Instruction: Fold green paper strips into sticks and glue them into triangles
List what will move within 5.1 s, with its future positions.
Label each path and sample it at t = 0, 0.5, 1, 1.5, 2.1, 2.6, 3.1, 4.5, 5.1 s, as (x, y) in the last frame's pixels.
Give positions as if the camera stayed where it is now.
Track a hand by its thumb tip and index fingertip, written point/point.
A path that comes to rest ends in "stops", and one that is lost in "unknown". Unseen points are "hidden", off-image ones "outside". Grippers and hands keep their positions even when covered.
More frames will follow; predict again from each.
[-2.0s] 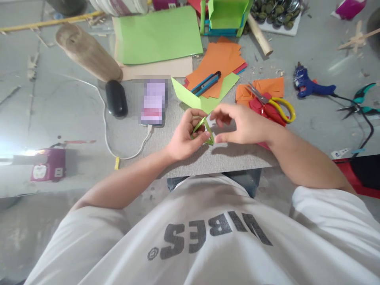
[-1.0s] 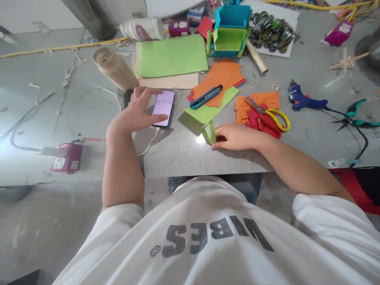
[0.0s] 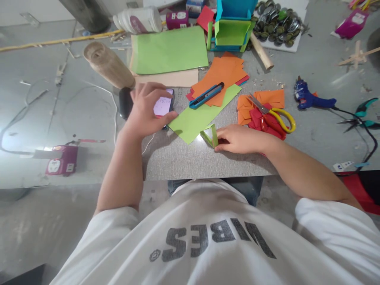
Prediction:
folded green paper triangle: (210, 137) (211, 149) (209, 154) (209, 158) (209, 160) (209, 160) (209, 159) (199, 145) (197, 134)
left hand: (180, 116)/(174, 101) (196, 152)/(200, 151) (196, 153)/(195, 159) (197, 155)/(199, 162) (177, 115)/(169, 108) (174, 116)/(164, 105) (173, 119)/(164, 106) (177, 138)/(195, 128) (168, 122)/(175, 132)
right hand: (214, 150)/(218, 150) (226, 149)/(224, 153) (220, 153)/(224, 158) (218, 158)/(223, 162) (218, 159)/(224, 163) (218, 158)/(222, 164) (219, 159)/(223, 164) (212, 157)/(216, 160) (215, 129)/(220, 139)

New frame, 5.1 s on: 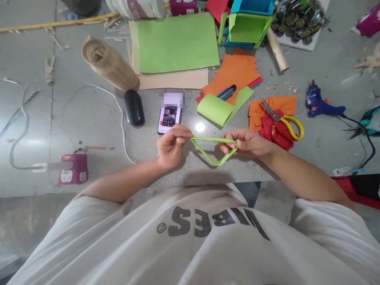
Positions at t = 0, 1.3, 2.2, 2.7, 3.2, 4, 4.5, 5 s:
folded green paper triangle: (215, 149) (223, 149) (220, 151) (219, 149) (221, 149) (225, 152) (223, 151) (220, 143)
left hand: (189, 140)/(191, 143) (185, 123)/(170, 106) (171, 123)/(173, 114) (209, 146)/(199, 151) (207, 149)/(203, 147) (212, 155)/(207, 153) (208, 150)/(203, 153) (204, 145)/(197, 147)
right hand: (236, 148)/(235, 150) (246, 146)/(243, 153) (241, 151)/(237, 154) (241, 148)/(235, 150) (240, 144)/(232, 147) (237, 140)/(232, 146) (237, 139)/(234, 145) (240, 144)/(229, 145)

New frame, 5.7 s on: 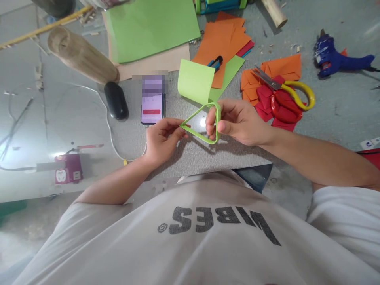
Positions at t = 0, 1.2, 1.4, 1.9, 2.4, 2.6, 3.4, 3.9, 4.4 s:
folded green paper triangle: (203, 123) (201, 132) (200, 131) (203, 130) (202, 131) (202, 131) (202, 133) stops
left hand: (189, 127)/(184, 127) (193, 139)/(193, 141) (191, 138)/(191, 142) (196, 139)/(196, 142) (198, 142)/(194, 145) (200, 142)/(195, 146) (201, 144)/(197, 148) (201, 144)/(198, 147) (202, 145)/(197, 150)
right hand: (218, 129)/(211, 129) (210, 125)/(205, 128) (210, 125)/(206, 125) (212, 122)/(208, 125) (211, 122)/(208, 126) (210, 122)/(206, 126) (211, 122)/(206, 124) (210, 122)/(205, 125) (209, 125)/(207, 128)

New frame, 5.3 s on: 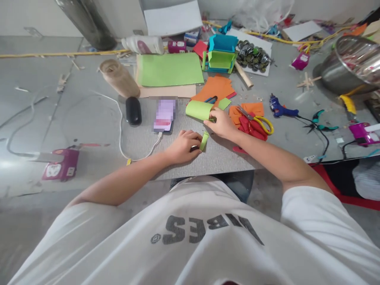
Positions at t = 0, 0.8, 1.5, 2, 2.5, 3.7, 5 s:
folded green paper triangle: (204, 142) (197, 128) (187, 125) (194, 117) stops
wide green paper strip: (203, 110) (298, 66) (219, 98) (250, 66) (209, 124) (203, 155) (204, 159)
left hand: (199, 150)/(197, 153) (195, 140)/(192, 143) (190, 136)/(189, 140) (189, 124)/(194, 123) (192, 144)/(192, 135) (186, 175)/(183, 177) (177, 169)/(168, 176)
right hand: (204, 121)/(210, 121) (291, 76)/(272, 72) (199, 103)/(196, 109) (230, 92)/(230, 93) (206, 143)/(209, 149) (219, 163)/(218, 169) (222, 164)/(224, 167)

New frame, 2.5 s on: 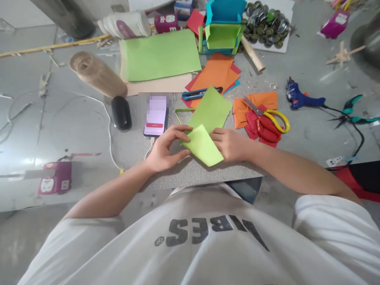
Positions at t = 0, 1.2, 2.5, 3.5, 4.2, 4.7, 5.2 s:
wide green paper strip: (207, 127) (202, 163) (204, 166) (207, 165) (208, 165) (209, 164) (209, 160)
left hand: (189, 150)/(188, 140) (184, 183)/(182, 184) (176, 175)/(166, 183) (171, 175)/(178, 173) (181, 183)/(196, 172) (199, 189)/(196, 165) (201, 185)/(196, 160)
right hand: (206, 147)/(209, 153) (222, 169)/(220, 174) (225, 168)/(228, 171) (232, 165)/(239, 171) (245, 166)/(246, 165) (205, 186)/(194, 177) (203, 180)/(191, 171)

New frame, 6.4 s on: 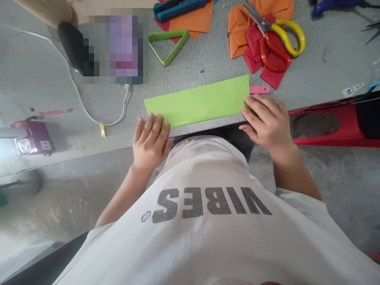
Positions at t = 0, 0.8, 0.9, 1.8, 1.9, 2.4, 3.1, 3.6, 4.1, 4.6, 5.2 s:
wide green paper strip: (198, 104) (199, 111) (199, 112) (199, 111) (199, 111) (199, 112) (199, 111) (199, 110) (200, 111) stops
left hand: (170, 139)/(169, 123) (164, 132)/(169, 135) (164, 131)/(169, 136) (162, 128)/(159, 133) (162, 128)/(156, 133) (158, 128)/(156, 132) (190, 141)/(188, 124) (194, 140)/(190, 125) (192, 138)/(188, 123) (180, 131)/(181, 130) (174, 126)/(175, 131)
right hand: (233, 129)/(234, 113) (232, 120)/(232, 124) (223, 123)/(217, 125) (207, 118)/(204, 125) (206, 117)/(204, 123) (205, 116)/(205, 121) (206, 116)/(204, 119) (198, 134)/(188, 126) (213, 131)/(210, 115) (232, 121)/(229, 121) (235, 114)/(235, 120)

